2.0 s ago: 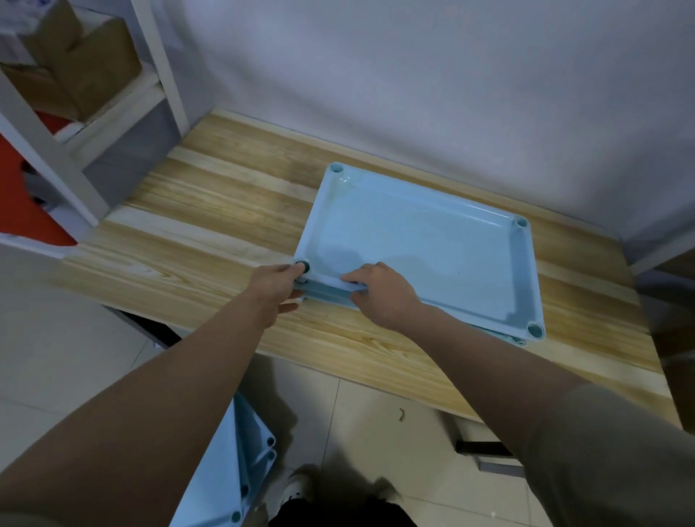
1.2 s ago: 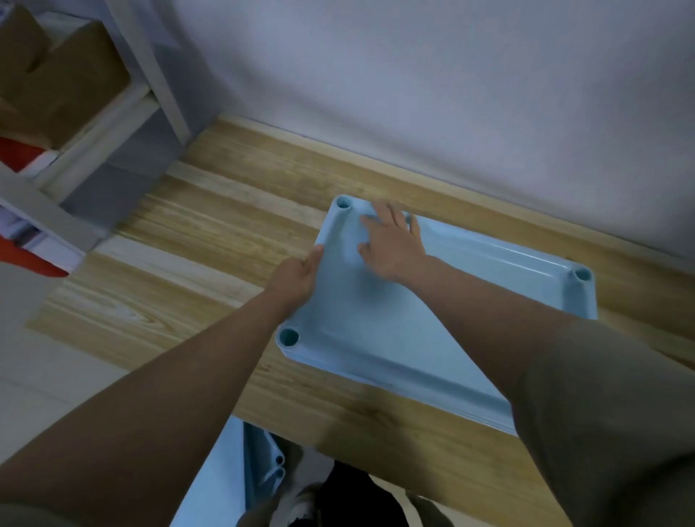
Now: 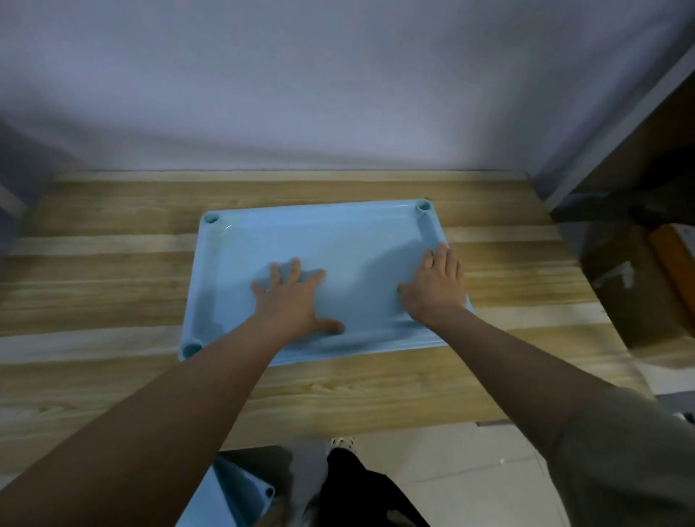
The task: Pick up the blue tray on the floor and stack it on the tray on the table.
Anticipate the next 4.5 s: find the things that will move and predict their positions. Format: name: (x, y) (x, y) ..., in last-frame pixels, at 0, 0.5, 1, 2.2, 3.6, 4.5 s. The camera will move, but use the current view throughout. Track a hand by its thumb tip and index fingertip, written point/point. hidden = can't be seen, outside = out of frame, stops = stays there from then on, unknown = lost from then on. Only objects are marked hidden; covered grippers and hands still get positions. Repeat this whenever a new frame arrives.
light blue plastic tray: (321, 276) (321, 278) (361, 305) stops
light blue plastic tray: (206, 509) (206, 509) (206, 509) (206, 509) (206, 509) outside
left hand: (344, 329)/(322, 267) (340, 329)/(321, 268) (278, 328)/(277, 316) outside outside outside
right hand: (405, 280)/(432, 247) (407, 287)/(434, 259) (352, 322)/(353, 299) (384, 512)/(368, 481) outside outside

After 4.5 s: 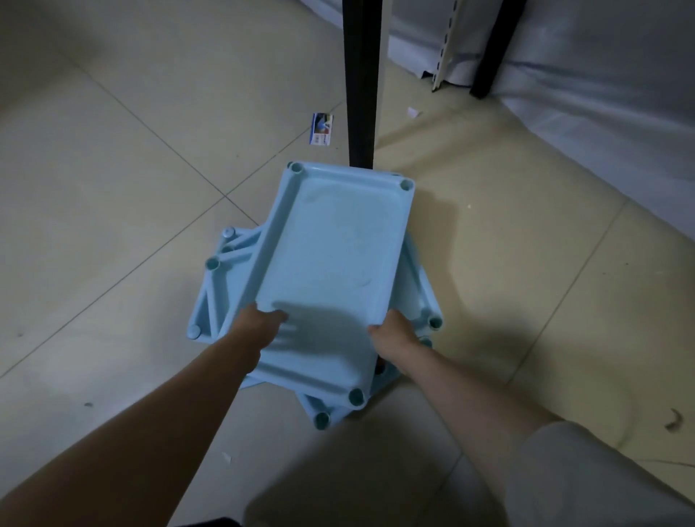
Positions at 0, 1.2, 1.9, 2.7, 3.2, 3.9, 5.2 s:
light blue plastic tray: (324, 274) (303, 230) outside hidden hidden hidden hidden
left hand: (286, 311)/(257, 304) (205, 264)/(196, 289) unknown
right hand: (372, 326)/(374, 325) (463, 226)/(461, 212) unknown

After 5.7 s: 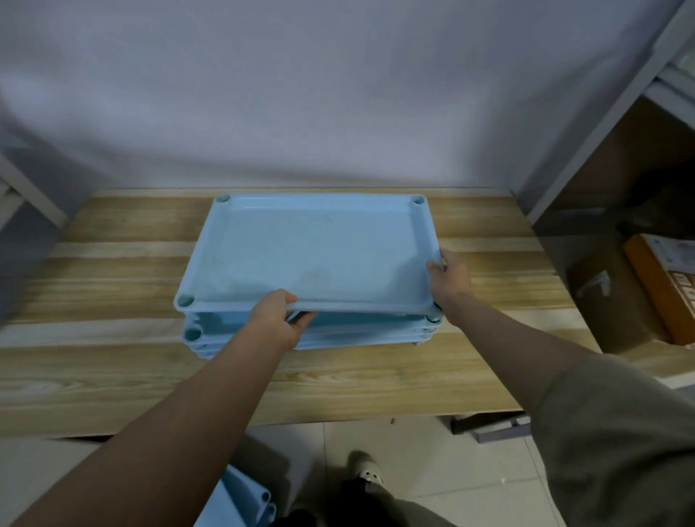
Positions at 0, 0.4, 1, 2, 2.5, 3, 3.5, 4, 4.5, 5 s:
light blue plastic tray: (315, 250) (315, 250) (313, 253) (312, 255) (303, 257) (303, 261) (312, 258) stops
left hand: (300, 298)/(298, 298) (302, 298)/(298, 299) (300, 304)/(298, 305) (190, 301)/(186, 325) (193, 314)/(190, 321) (193, 321)/(189, 327) (194, 287)/(196, 307) (201, 290)/(195, 312) (183, 267)/(201, 300) (192, 267)/(171, 273)
right hand: (433, 261)/(434, 248) (433, 262)/(433, 249) (380, 259)/(393, 224) (237, 314)/(226, 303) (235, 318)/(224, 310) (225, 323)/(228, 312) (263, 301)/(259, 281) (266, 300)/(257, 280) (276, 295)/(272, 266) (288, 294)/(291, 268)

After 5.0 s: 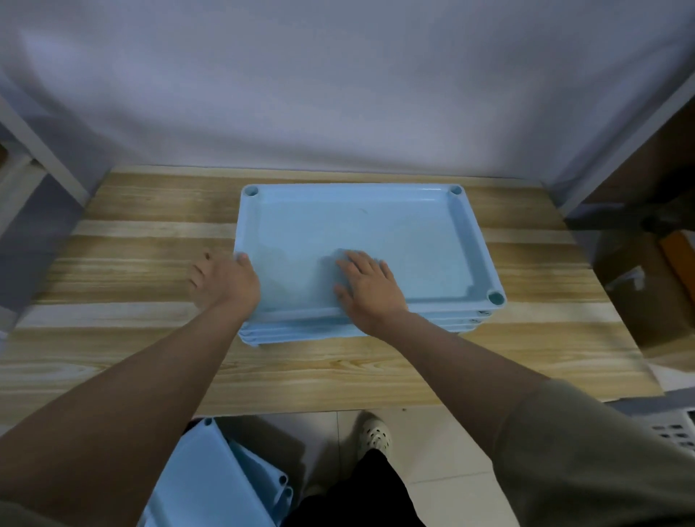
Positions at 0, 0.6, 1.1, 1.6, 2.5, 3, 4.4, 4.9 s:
left hand: (238, 251)/(212, 256) (421, 293)/(388, 257) (415, 292)/(386, 256) (409, 292)/(387, 256) (297, 377)/(298, 359) outside outside outside
right hand: (340, 281)/(340, 254) (473, 292)/(492, 255) (460, 255)/(475, 219) (464, 255)/(467, 223) (358, 338)/(341, 308) outside/(232, 502) (252, 509)/(258, 507) (247, 522)/(251, 518)

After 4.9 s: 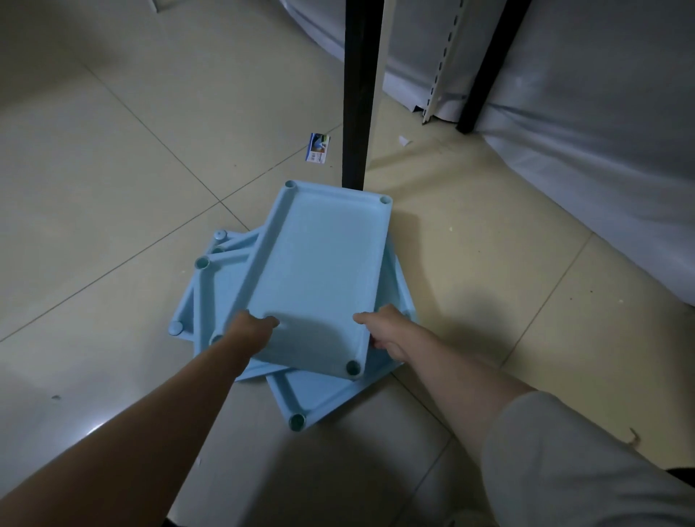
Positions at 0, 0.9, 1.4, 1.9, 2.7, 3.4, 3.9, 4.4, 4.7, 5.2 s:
light blue plastic tray: (316, 272) (321, 215) outside hidden hidden hidden hidden hidden hidden hidden
left hand: (274, 320)/(249, 316) (260, 265)/(194, 243) unknown
right hand: (355, 317)/(360, 320) (428, 236)/(437, 238) unknown

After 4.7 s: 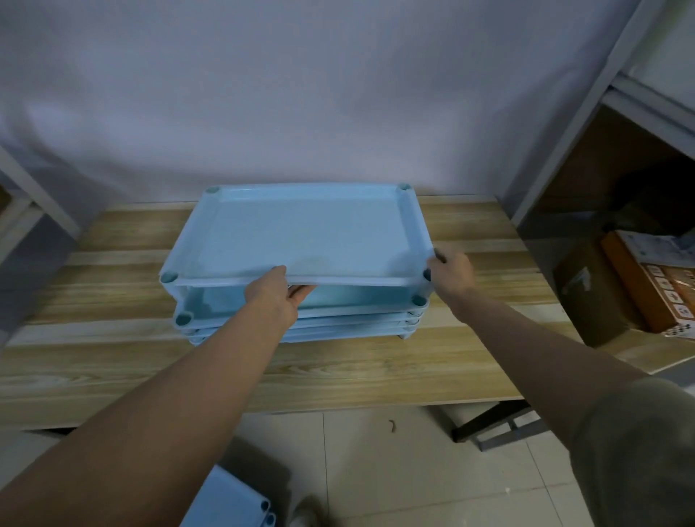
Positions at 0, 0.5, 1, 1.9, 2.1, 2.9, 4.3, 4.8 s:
light blue plastic tray: (302, 231) (302, 238) (299, 242) (291, 251) (289, 253) (285, 248) (293, 255) (296, 256)
left hand: (292, 268)/(291, 269) (293, 280)/(293, 281) (282, 286)/(283, 288) (166, 325)/(181, 321) (155, 306)/(177, 314) (181, 290)/(191, 304) (330, 264)/(306, 224) (343, 271)/(318, 227)
right hand: (436, 264)/(424, 268) (431, 273)/(415, 268) (419, 264)/(421, 238) (204, 306)/(203, 310) (201, 311)/(203, 310) (175, 300)/(173, 269) (372, 240)/(391, 205) (380, 236)/(405, 210)

